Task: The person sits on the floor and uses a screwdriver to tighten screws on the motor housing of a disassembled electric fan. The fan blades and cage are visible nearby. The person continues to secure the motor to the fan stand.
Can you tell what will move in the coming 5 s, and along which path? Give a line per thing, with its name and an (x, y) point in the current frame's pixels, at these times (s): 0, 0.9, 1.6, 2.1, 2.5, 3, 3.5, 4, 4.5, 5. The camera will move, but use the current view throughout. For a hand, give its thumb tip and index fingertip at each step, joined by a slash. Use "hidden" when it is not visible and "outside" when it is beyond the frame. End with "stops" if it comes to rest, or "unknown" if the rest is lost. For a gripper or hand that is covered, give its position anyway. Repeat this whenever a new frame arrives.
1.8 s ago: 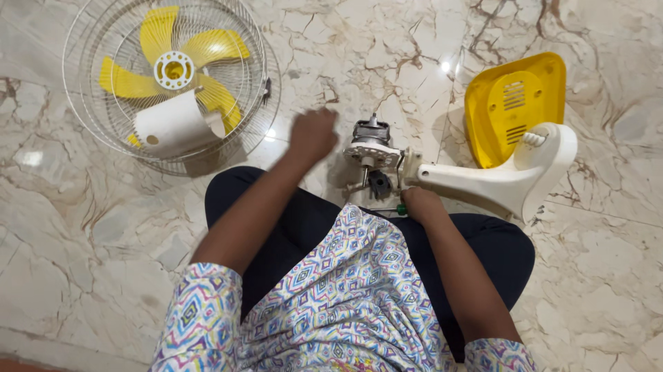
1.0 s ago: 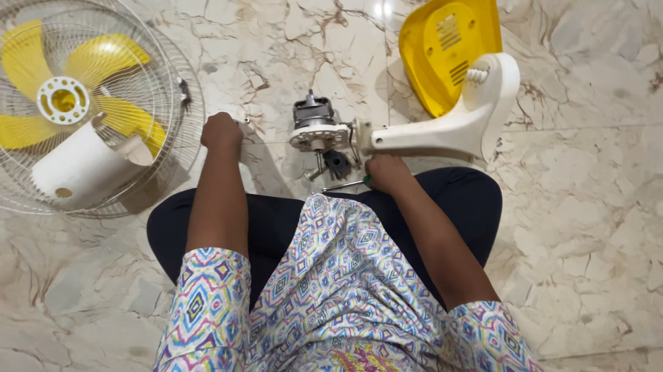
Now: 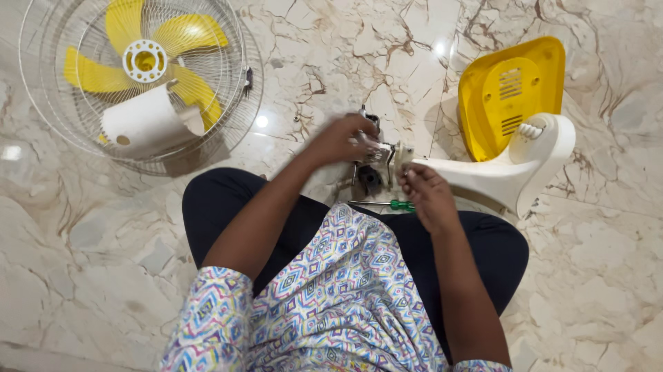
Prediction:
metal bolt: (371, 146) (441, 135) (440, 134) (434, 150) (430, 144) (421, 146) (414, 149) (410, 148) (414, 141) (419, 134)
left hand: (368, 146)/(370, 132) (289, 115)/(283, 111) (336, 109)/(340, 100) (413, 168)/(414, 164) (413, 169)/(414, 163) (414, 164)/(409, 161) (413, 164)/(409, 162) (410, 185)/(409, 184) (406, 177)/(409, 180) (407, 171)/(409, 173)
right hand: (411, 173)/(407, 167) (451, 140)/(448, 135) (450, 136)/(452, 131) (441, 142)/(441, 138) (434, 134)/(439, 133) (424, 137)/(428, 135) (416, 139)/(420, 139) (412, 138)/(415, 137) (420, 132)/(416, 128) (424, 127)/(427, 127)

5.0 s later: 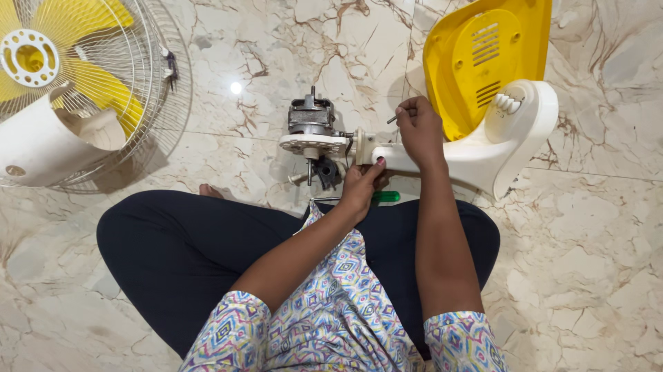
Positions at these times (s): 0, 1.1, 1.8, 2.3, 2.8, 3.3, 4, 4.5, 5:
white fan stand with motor: (454, 158) (446, 158) (442, 156) (437, 156) (437, 150) (432, 139) (430, 139) (440, 128) (432, 125)
metal bolt: (393, 119) hidden hidden hidden hidden hidden hidden (396, 136) (362, 119)
left hand: (382, 160)/(385, 161) (353, 155)/(370, 160) (342, 141)/(356, 142) (329, 140)/(347, 141) (321, 129)/(352, 133) (323, 131)/(348, 132) (360, 135)/(357, 132) (355, 135)/(353, 131) (350, 141)/(345, 123)
right hand: (398, 110)/(402, 110) (344, 134)/(356, 145) (337, 134)/(353, 137) (337, 139)/(346, 135) (341, 157)/(340, 140) (356, 152)/(354, 125) (363, 142)/(364, 124) (395, 140)/(403, 125) (367, 119)/(369, 111)

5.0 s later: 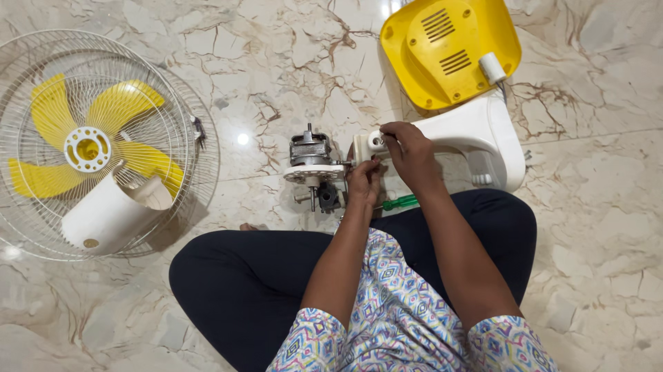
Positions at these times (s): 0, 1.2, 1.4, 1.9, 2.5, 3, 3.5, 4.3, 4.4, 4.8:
green-handled screwdriver: (391, 205) (391, 205) (391, 205) (391, 205) (400, 204) (449, 126) (426, 110) (421, 108) stops
white fan stand with motor: (445, 128) (443, 132) (443, 131) (439, 130) (442, 129) (441, 133) (474, 118) (470, 115) stops
right hand: (386, 137)/(385, 130) (383, 147)/(378, 139) (388, 142)/(380, 134) (399, 170)/(396, 164) (412, 200)/(408, 193) (459, 126)/(467, 96) (426, 113)/(431, 86) (415, 115)/(419, 89) (408, 119)/(412, 94) (407, 113)/(412, 91)

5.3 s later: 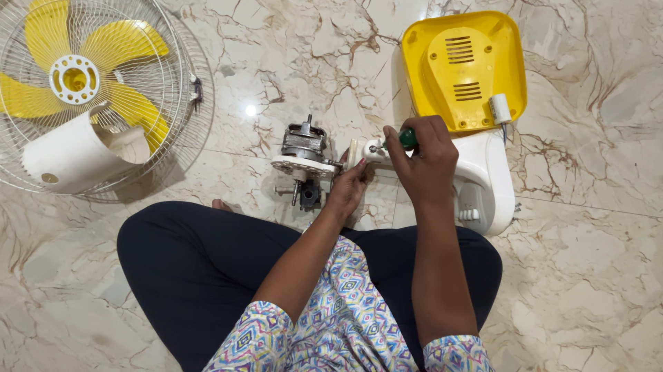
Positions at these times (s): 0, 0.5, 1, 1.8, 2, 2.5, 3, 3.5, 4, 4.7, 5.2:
green-handled screwdriver: (398, 142) (387, 138) (385, 144) (385, 145) (385, 148) (380, 148) (382, 152) (381, 150) (381, 151) (373, 156) (384, 154)
right hand: (387, 128)/(404, 123) (404, 140)/(398, 113) (386, 137)/(390, 117) (377, 139)/(392, 125) (387, 144)/(393, 128) (395, 144)/(387, 119) (394, 137)/(393, 123) (399, 140)/(397, 124) (385, 144)/(393, 125) (386, 147)/(376, 134) (403, 143)/(399, 133)

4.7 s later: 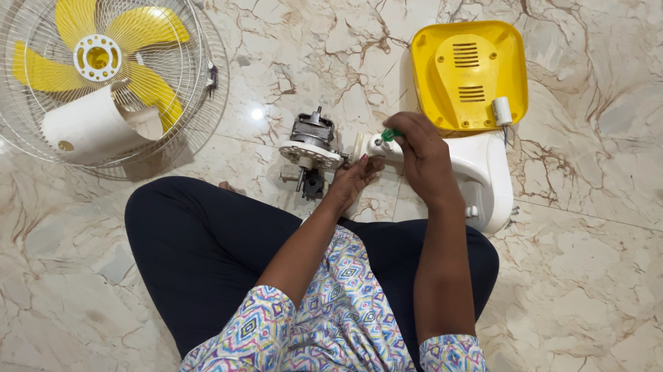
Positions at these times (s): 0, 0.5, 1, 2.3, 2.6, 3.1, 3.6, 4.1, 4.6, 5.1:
green-handled screwdriver: (390, 135) (398, 136) (399, 139) (397, 135) (397, 132) (394, 129) (403, 129) (405, 131) (391, 140) (390, 130)
right hand: (397, 136)/(390, 122) (414, 134)/(410, 124) (433, 117)/(415, 127) (419, 120)/(412, 115) (403, 115)/(415, 114) (414, 113)/(399, 107) (429, 111)/(411, 115) (427, 114)/(408, 120) (403, 120)/(402, 123) (401, 119)/(390, 113)

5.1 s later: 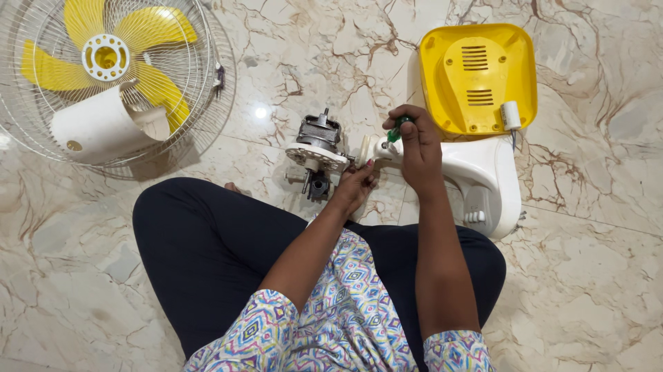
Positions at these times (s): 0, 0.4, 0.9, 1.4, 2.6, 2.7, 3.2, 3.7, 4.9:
green-handled screwdriver: (396, 132) (404, 147) (402, 132) (394, 141) (393, 134) (393, 135) (399, 137) (409, 143) (427, 143)
white fan stand with motor: (455, 154) (456, 154) (455, 154) (457, 156) (454, 156) (454, 156) (454, 155) (460, 155) (479, 153)
right hand: (407, 122)/(396, 116) (421, 123)/(410, 137) (404, 119)/(406, 115) (416, 121)/(411, 136) (406, 113)/(403, 112) (407, 115)/(403, 116) (416, 123)/(405, 128) (431, 113)/(414, 128) (414, 131)/(421, 132)

